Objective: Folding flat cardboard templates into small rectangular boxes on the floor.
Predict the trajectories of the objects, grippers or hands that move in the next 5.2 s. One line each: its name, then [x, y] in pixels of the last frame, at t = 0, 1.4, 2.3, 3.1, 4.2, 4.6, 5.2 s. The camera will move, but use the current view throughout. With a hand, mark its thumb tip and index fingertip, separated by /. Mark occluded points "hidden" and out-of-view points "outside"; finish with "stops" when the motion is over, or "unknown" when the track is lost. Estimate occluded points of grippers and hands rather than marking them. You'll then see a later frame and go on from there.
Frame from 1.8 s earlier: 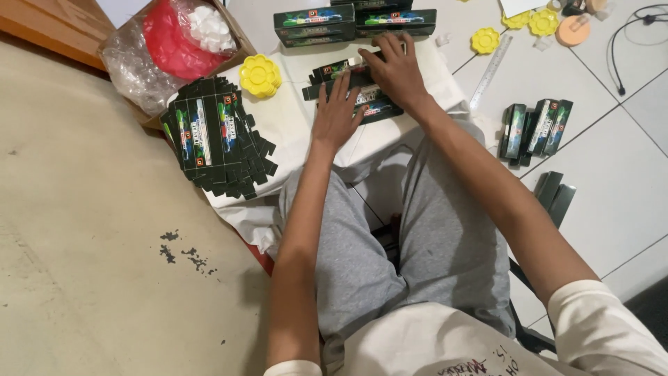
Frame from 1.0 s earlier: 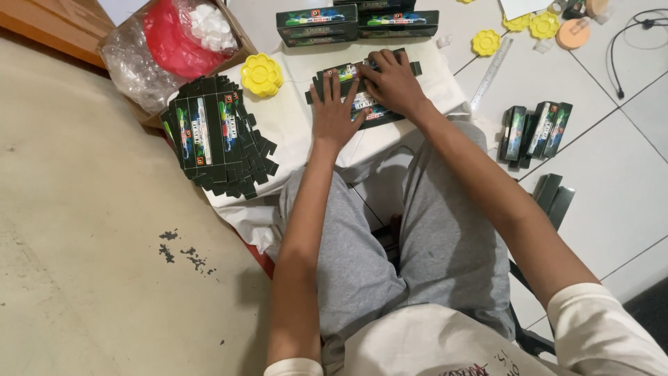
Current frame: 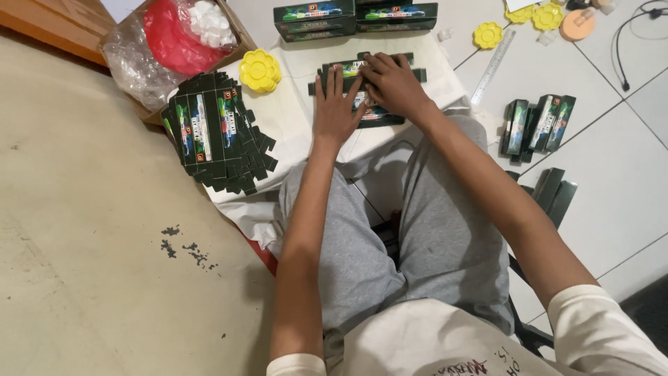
left hand: [366, 102]/[357, 74] [382, 118]/[377, 94] [379, 114]/[369, 90] [381, 117]/[360, 83] [379, 116]/[350, 63] [376, 114]/[344, 71] [367, 104]/[338, 73]
right hand: [369, 85]/[362, 67] [386, 86]/[394, 84] [367, 80]/[361, 56] [363, 73]/[357, 54] [370, 79]/[360, 60] [362, 85]/[360, 64] [357, 84]/[363, 62]

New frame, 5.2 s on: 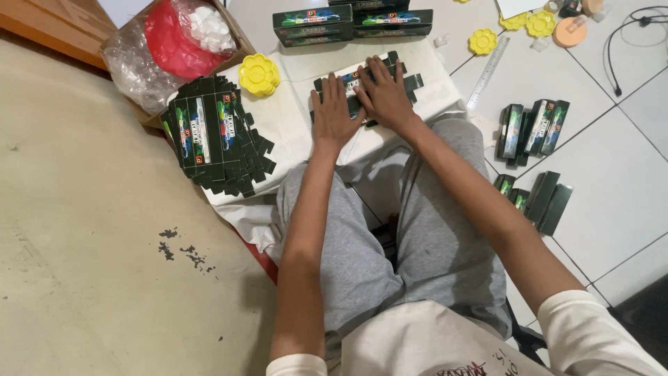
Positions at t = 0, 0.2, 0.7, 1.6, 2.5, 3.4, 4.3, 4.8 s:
left hand: [365, 109]/[336, 78] [352, 101]/[335, 75] [354, 97]/[345, 71] [356, 97]/[346, 71] [353, 93]/[345, 71] [340, 98]/[329, 81] [357, 105]/[345, 74] [361, 99]/[344, 74]
right hand: [356, 89]/[361, 67] [354, 91]/[359, 66] [351, 88]/[354, 65] [346, 93]/[351, 68] [356, 87]/[360, 69] [356, 87]/[361, 68] [351, 88]/[352, 71] [377, 68]/[378, 59]

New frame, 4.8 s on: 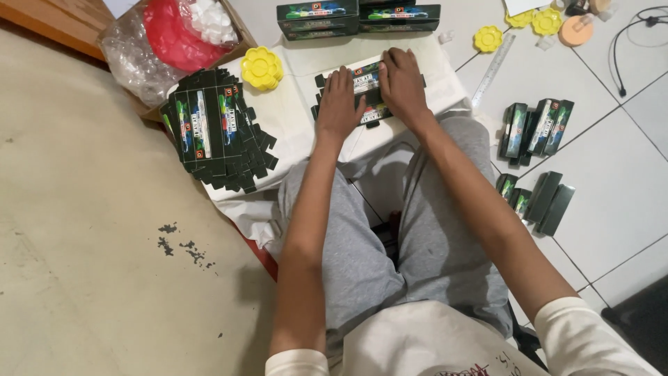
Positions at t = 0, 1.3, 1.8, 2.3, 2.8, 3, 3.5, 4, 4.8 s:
left hand: [363, 96]/[346, 70] [346, 88]/[331, 72] [347, 93]/[340, 65] [359, 92]/[352, 68] [364, 90]/[350, 66] [362, 90]/[349, 66] [363, 88]/[357, 64] [338, 94]/[326, 74] [358, 95]/[347, 77]
right hand: [381, 65]/[382, 56] [366, 87]/[362, 63] [367, 85]/[363, 63] [363, 84]/[358, 65] [384, 70]/[380, 55] [390, 66]/[390, 49] [366, 83]/[364, 67] [367, 80]/[364, 67] [357, 82]/[352, 67]

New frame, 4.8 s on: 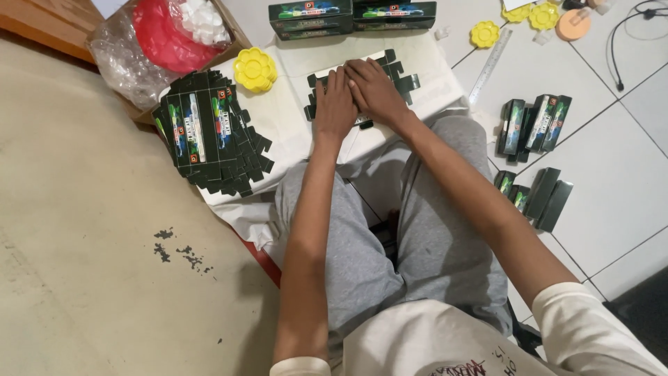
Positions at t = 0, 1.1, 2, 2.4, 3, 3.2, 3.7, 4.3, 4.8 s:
left hand: [352, 95]/[341, 76] [352, 90]/[345, 67] [330, 95]/[318, 78] [348, 98]/[344, 68] [358, 92]/[349, 68] [359, 97]/[347, 68] [358, 95]/[345, 70] [356, 89]/[350, 67] [345, 97]/[329, 77]
right hand: [351, 82]/[346, 67] [361, 79]/[357, 68] [360, 76]/[357, 66] [356, 82]/[357, 65] [355, 80]/[349, 63] [359, 78]/[355, 65] [377, 68]/[376, 53] [359, 77]/[355, 65] [360, 77]/[353, 66]

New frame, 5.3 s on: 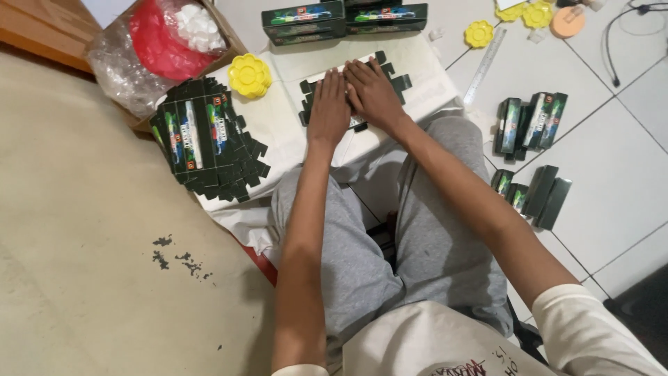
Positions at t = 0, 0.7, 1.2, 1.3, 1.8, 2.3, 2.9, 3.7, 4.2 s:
left hand: [344, 101]/[339, 74] [356, 99]/[338, 73] [356, 95]/[349, 68] [352, 96]/[347, 70] [339, 103]/[326, 78] [330, 104]/[322, 75] [349, 97]/[342, 69] [347, 99]/[346, 69] [337, 101]/[330, 70]
right hand: [349, 85]/[346, 68] [374, 64]/[371, 56] [357, 79]/[353, 64] [358, 79]/[354, 63] [359, 77]/[356, 62] [354, 82]/[352, 63] [353, 76]/[349, 65] [360, 78]/[356, 65] [361, 78]/[357, 65]

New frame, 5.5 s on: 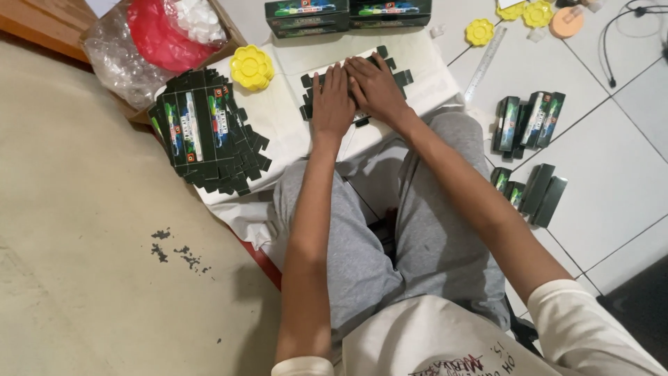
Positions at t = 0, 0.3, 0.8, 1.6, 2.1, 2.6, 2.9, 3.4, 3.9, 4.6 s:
left hand: [348, 94]/[342, 68] [348, 94]/[341, 68] [353, 94]/[340, 69] [336, 97]/[323, 76] [323, 97]/[312, 77] [327, 86]/[316, 80] [324, 79]/[314, 75] [320, 77]/[318, 72] [319, 87]/[322, 83] [344, 105]/[328, 76]
right hand: [352, 79]/[346, 65] [365, 70]/[360, 57] [360, 75]/[356, 57] [352, 79]/[347, 63] [346, 86]/[341, 71] [346, 69]/[343, 59] [346, 69]/[346, 56] [348, 66]/[349, 61] [350, 78]/[351, 81] [342, 105]/[348, 73]

